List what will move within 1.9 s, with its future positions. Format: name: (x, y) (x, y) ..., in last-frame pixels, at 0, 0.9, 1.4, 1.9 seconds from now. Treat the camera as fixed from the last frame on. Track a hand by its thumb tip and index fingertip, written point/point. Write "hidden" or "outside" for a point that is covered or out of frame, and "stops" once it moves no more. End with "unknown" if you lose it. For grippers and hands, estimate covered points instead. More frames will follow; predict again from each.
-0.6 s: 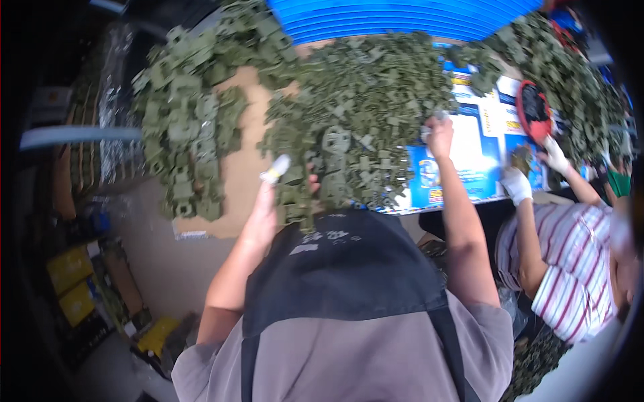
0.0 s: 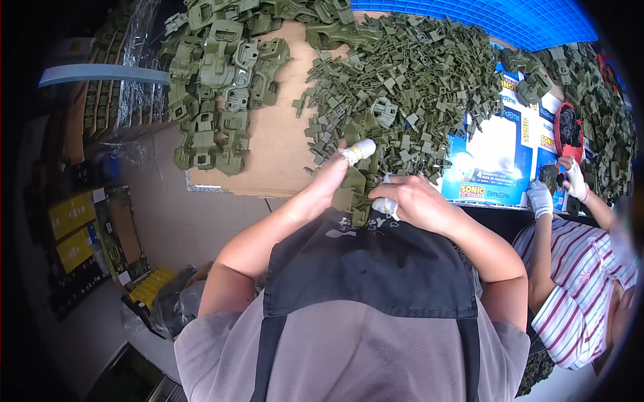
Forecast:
olive green plastic toy vehicle body: (355, 176) (346, 183) (338, 169) (357, 144)
olive green plastic toy vehicle body: (381, 125) (381, 125) (381, 125) (397, 119)
left hand: (357, 143)/(368, 139) (349, 157)/(354, 149) (333, 149)/(351, 153) (344, 118)/(372, 122)
right hand: (388, 203)/(374, 194) (383, 200)/(360, 200) (374, 195)/(357, 189) (393, 151)/(405, 129)

